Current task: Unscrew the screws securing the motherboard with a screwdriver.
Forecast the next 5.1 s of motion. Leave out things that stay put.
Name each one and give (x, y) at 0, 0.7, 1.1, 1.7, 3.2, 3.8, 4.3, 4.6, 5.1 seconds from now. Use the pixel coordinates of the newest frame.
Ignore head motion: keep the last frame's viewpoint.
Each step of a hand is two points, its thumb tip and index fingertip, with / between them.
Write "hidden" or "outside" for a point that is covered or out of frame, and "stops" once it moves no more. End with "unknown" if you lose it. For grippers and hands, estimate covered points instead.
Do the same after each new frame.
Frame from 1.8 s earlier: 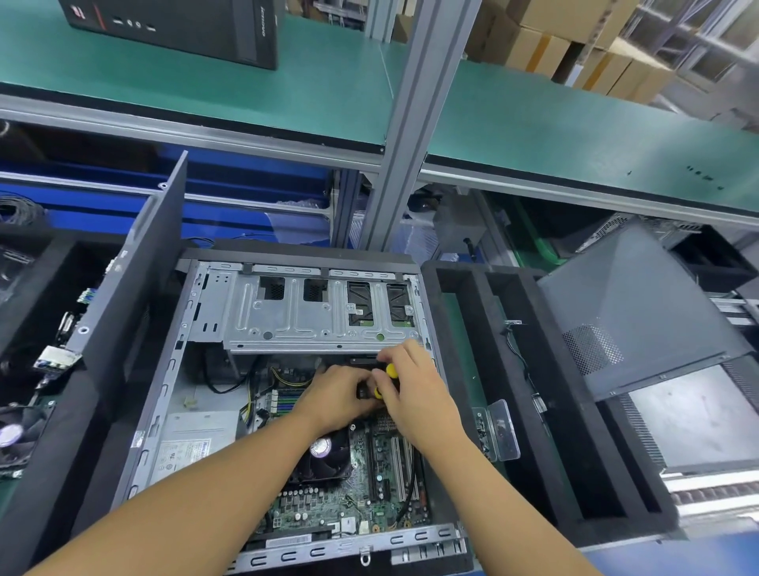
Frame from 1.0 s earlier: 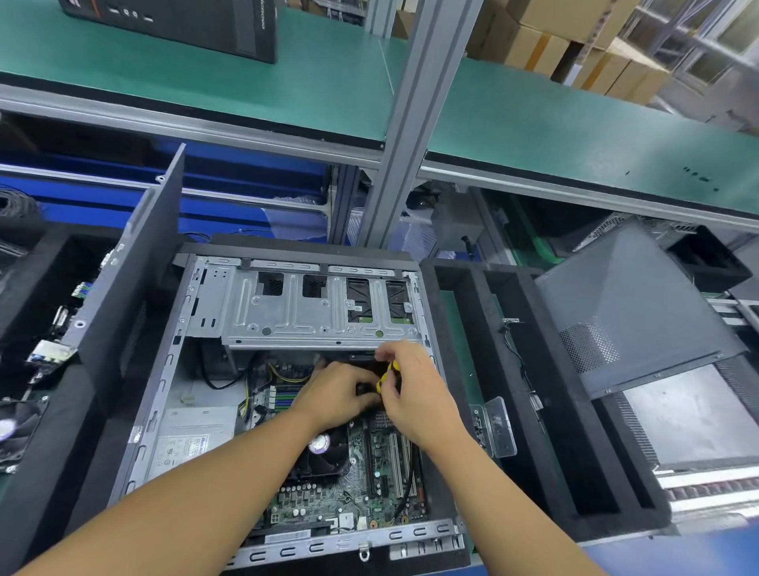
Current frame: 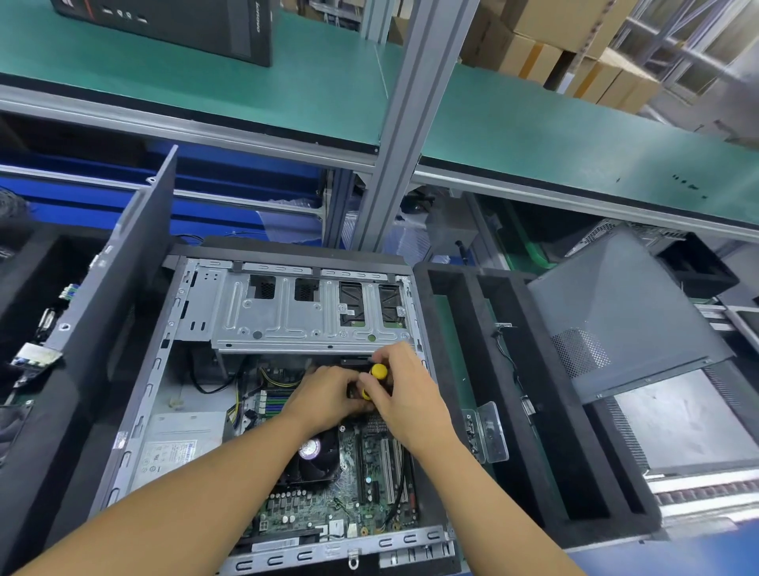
right hand: (363, 373)/(374, 365) (377, 384)/(365, 361) (364, 375)/(368, 364) (362, 377)/(368, 366) (379, 383)/(366, 363) (378, 383)/(370, 364) (378, 384)/(367, 362) (361, 374)/(370, 363) (369, 378)/(368, 363)

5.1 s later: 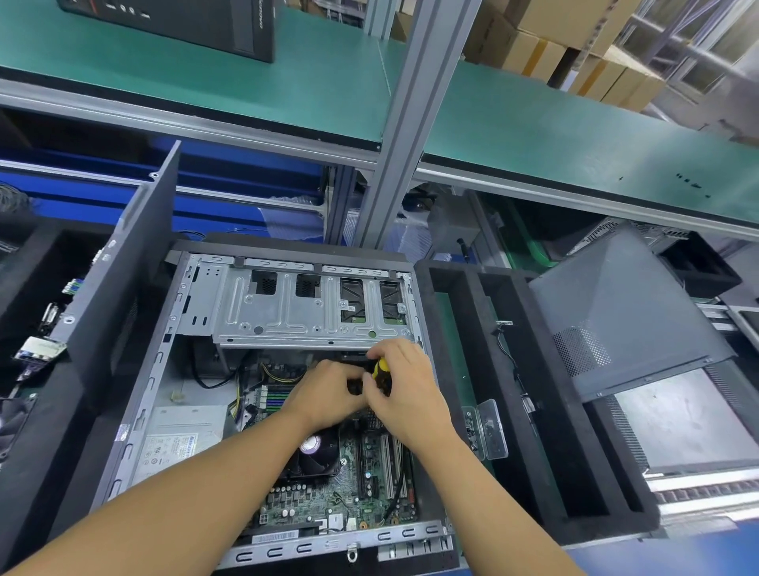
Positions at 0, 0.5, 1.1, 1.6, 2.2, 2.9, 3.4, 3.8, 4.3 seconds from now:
yellow and black screwdriver: (375, 380) (375, 382) (372, 381) (369, 381) (370, 383) (377, 376) (382, 380) (413, 361) (572, 376)
left hand: (373, 392)/(371, 399) (375, 392)/(377, 396) (374, 394)/(374, 401) (370, 391)/(364, 391) (359, 404)/(362, 392) (350, 388)/(356, 385) (357, 390)/(359, 389) (366, 391)/(379, 397) (489, 392)/(497, 401)
right hand: (369, 374)/(369, 359) (380, 378)/(368, 361) (378, 381)/(366, 361) (376, 378)/(366, 364) (369, 373)/(366, 360) (372, 372)/(369, 364) (375, 374)/(369, 369) (407, 343)/(399, 332) (573, 358)/(568, 351)

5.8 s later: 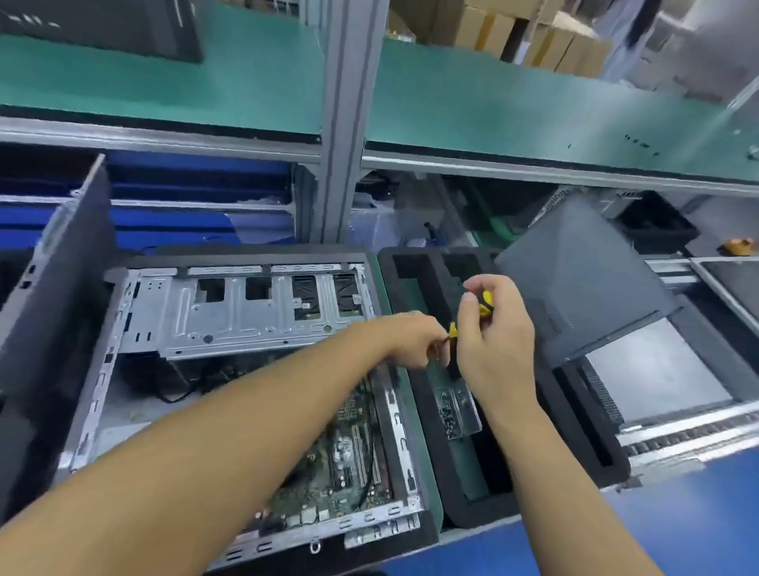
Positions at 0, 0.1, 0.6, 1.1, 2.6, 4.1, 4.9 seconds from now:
yellow and black screwdriver: (460, 325) (432, 320) (360, 357) (370, 376) (360, 378) stops
left hand: (420, 352)/(431, 365) (403, 353)/(413, 363) (343, 373)/(350, 376) (332, 400)/(370, 383) (336, 395)/(341, 386) (351, 395)/(351, 391) (355, 392)/(351, 385)
right hand: (469, 297)/(464, 290) (441, 295)/(434, 285) (360, 340)/(361, 343) (370, 355)/(370, 356) (354, 363)/(357, 361) (361, 369)/(364, 362) (354, 371)/(362, 357)

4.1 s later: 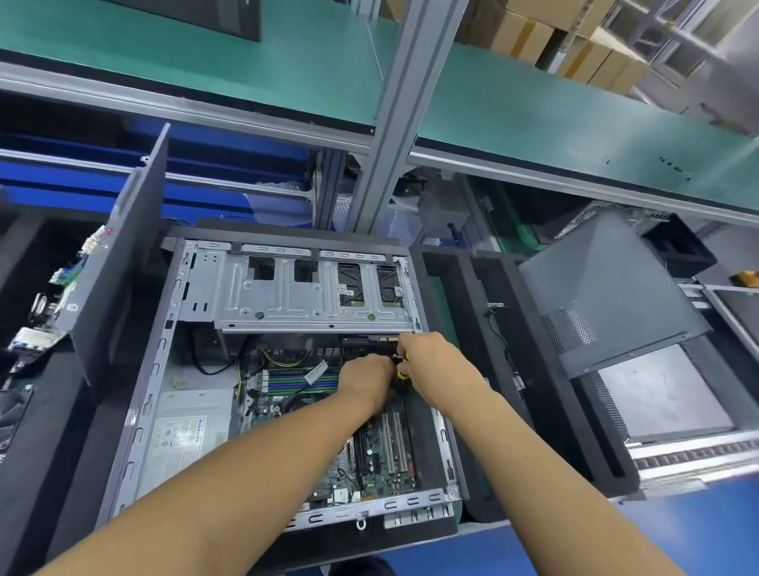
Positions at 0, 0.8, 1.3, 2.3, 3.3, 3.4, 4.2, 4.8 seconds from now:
left hand: (382, 384)/(381, 380) (385, 381)/(381, 374) (381, 377)/(381, 372) (385, 382)/(385, 388) (395, 383)/(391, 375) (396, 378)/(393, 378) (364, 376)/(377, 374) (366, 376)/(375, 377)
right hand: (403, 360)/(405, 352) (396, 361)/(403, 348) (404, 361)/(388, 346) (397, 355)/(401, 347) (416, 368)/(393, 341) (417, 371)/(390, 343) (411, 364)/(389, 342) (405, 357)/(405, 334)

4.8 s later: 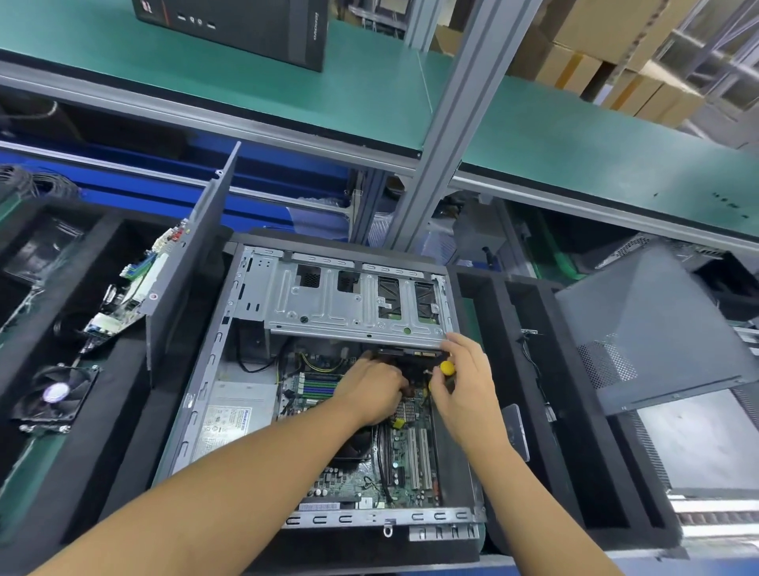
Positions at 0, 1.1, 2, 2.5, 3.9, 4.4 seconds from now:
left hand: (397, 389)/(405, 391) (397, 389)/(400, 395) (397, 389)/(399, 393) (399, 388)/(396, 396) (428, 384)/(437, 376) (430, 390)/(431, 386)
right hand: (438, 372)/(439, 350) (439, 371)/(433, 357) (435, 375)/(422, 360) (429, 376)/(424, 358) (435, 373)/(436, 356) (434, 376)/(434, 358)

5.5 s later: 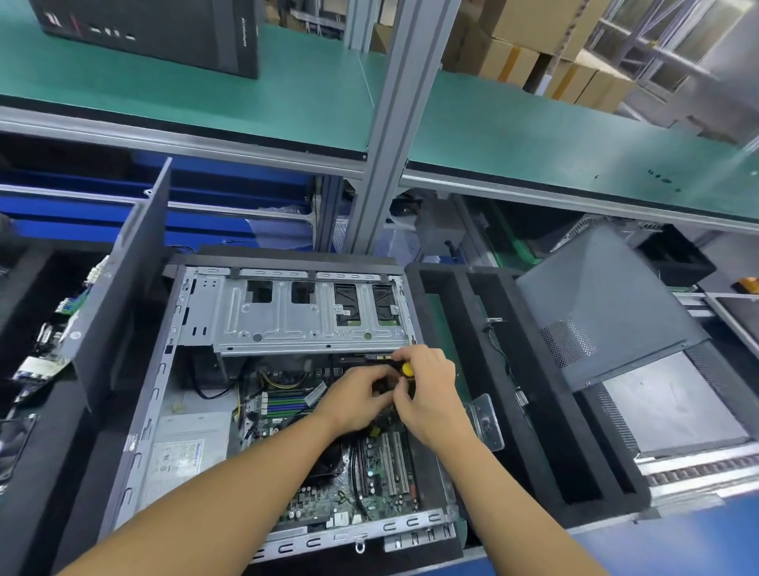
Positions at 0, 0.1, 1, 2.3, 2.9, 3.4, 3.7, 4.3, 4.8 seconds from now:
yellow and black screwdriver: (401, 379) (402, 385) (393, 382) (489, 338) (613, 410) (601, 440) (572, 398) (457, 358) (372, 391)
left hand: (399, 391)/(404, 384) (396, 398)/(400, 387) (391, 397)/(402, 396) (396, 384)/(397, 384) (490, 405)/(493, 403) (467, 446)/(461, 444) (497, 429)/(487, 422) (421, 390)/(424, 390) (355, 436)/(344, 420)
right hand: (403, 380)/(394, 361) (394, 377)/(398, 360) (392, 384)/(388, 363) (503, 312)/(506, 300) (628, 389)/(633, 387) (606, 422)/(606, 416) (569, 373)/(578, 373) (458, 310)/(467, 325) (376, 351)/(390, 370)

